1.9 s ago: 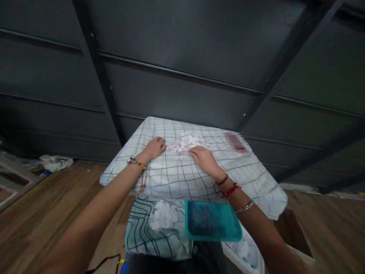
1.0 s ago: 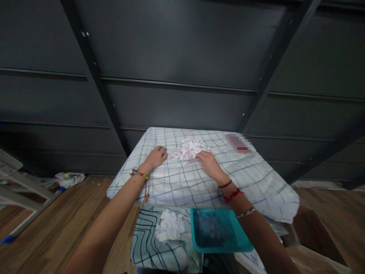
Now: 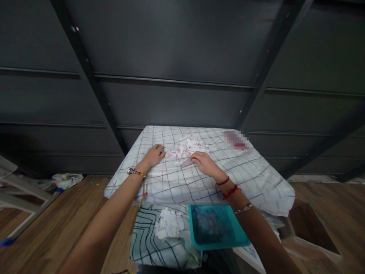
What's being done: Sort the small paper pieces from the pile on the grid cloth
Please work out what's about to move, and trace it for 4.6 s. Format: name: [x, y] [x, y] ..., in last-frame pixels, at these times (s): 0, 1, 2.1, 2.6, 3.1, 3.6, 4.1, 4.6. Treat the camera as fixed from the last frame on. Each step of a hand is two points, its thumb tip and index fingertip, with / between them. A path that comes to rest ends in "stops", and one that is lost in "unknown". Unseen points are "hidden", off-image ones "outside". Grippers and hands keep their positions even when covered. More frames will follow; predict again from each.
translucent pink plastic scraper: [186, 163] [186, 161] [184, 162] [186, 166] [187, 172] [201, 176] [207, 189] [209, 192]
right hand: [192, 160]/[190, 162] [193, 159]/[190, 160] [191, 160]/[188, 162] [191, 162]/[189, 165] [192, 167]/[190, 170] [208, 173]/[206, 175] [215, 189]/[212, 191] [215, 193]/[209, 194]

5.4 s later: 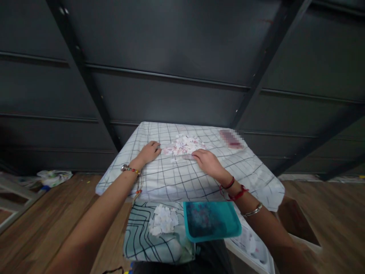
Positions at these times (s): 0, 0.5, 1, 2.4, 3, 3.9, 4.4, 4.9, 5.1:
translucent pink plastic scraper: [188, 157] [184, 155] [181, 155] [172, 177] [166, 198] [199, 156] [206, 148] [211, 144] [211, 145]
right hand: [194, 157]/[191, 158] [191, 155]/[189, 155] [188, 155]/[185, 156] [179, 178]/[177, 179] [175, 198]/[173, 201] [207, 155]/[203, 156] [213, 151]/[210, 148] [220, 144]/[215, 143] [222, 145]/[217, 143]

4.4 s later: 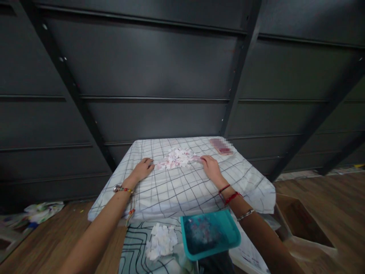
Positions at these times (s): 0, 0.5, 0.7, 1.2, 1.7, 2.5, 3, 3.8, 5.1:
translucent pink plastic scraper: [197, 159] [201, 154] [202, 155] [201, 156] [194, 160] [191, 166] [194, 165] [199, 166] [201, 168]
right hand: [204, 161]/[201, 159] [209, 153]/[205, 153] [211, 154]/[207, 153] [208, 155]/[205, 154] [201, 158]/[197, 159] [196, 163]/[193, 165] [200, 162]/[197, 164] [205, 163]/[204, 165] [206, 165]/[205, 168]

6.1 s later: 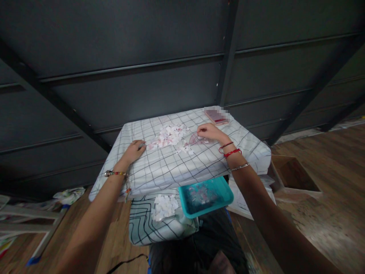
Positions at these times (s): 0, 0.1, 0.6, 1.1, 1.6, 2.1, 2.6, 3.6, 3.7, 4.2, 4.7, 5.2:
left hand: [145, 147]/[146, 143] [145, 147]/[146, 143] [145, 146]/[146, 143] [145, 146]/[146, 143] [145, 146]/[146, 143] [165, 159]/[172, 147] [165, 161]/[172, 154] stops
right hand: [201, 135]/[200, 137] [199, 138]/[199, 140] [199, 136]/[200, 139] [196, 136]/[195, 138] [196, 140]/[193, 142] [196, 138]/[193, 141] [197, 136]/[194, 139] [195, 137]/[194, 139] [197, 135]/[197, 137] [196, 138]/[194, 140] [195, 140]/[193, 143] [200, 133]/[200, 136]

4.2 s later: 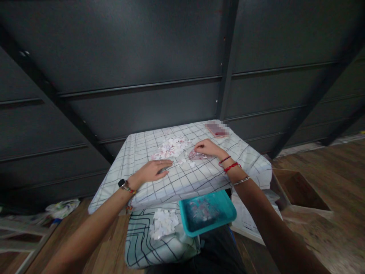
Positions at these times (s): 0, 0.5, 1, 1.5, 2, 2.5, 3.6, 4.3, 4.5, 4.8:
translucent pink plastic scraper: [192, 154] [192, 156] [197, 149] [198, 151] [196, 152] [201, 147] [199, 149] [195, 153] stops
right hand: [198, 150]/[195, 153] [197, 152]/[195, 156] [202, 146]/[202, 149] [203, 147]/[202, 150] [202, 148]/[201, 151] [206, 143]/[205, 146] [205, 145]/[205, 149] [200, 149]/[198, 151] stops

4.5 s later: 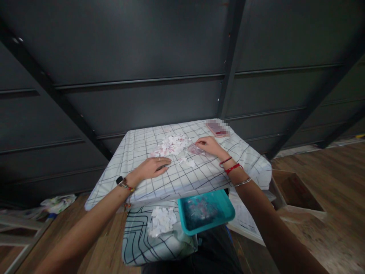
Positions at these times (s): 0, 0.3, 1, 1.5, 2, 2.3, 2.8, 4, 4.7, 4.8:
translucent pink plastic scraper: [192, 149] [192, 152] [195, 152] [193, 156] [193, 155] [196, 157] [193, 159] [193, 158] [195, 152] [195, 157]
left hand: [167, 168]/[172, 164] [167, 169]/[172, 165] [168, 172]/[174, 165] [167, 171]/[171, 166] [167, 170]/[171, 166] [168, 175]/[173, 168] [170, 187]/[180, 176] [160, 160]/[162, 159] stops
right hand: [199, 145]/[196, 147] [198, 147]/[197, 150] [200, 150]/[199, 153] [197, 153]/[196, 155] [197, 151]/[198, 155] [201, 152]/[203, 156] [199, 154]/[200, 159] [200, 155]/[199, 158] [203, 151]/[201, 154] [201, 156]/[200, 160]

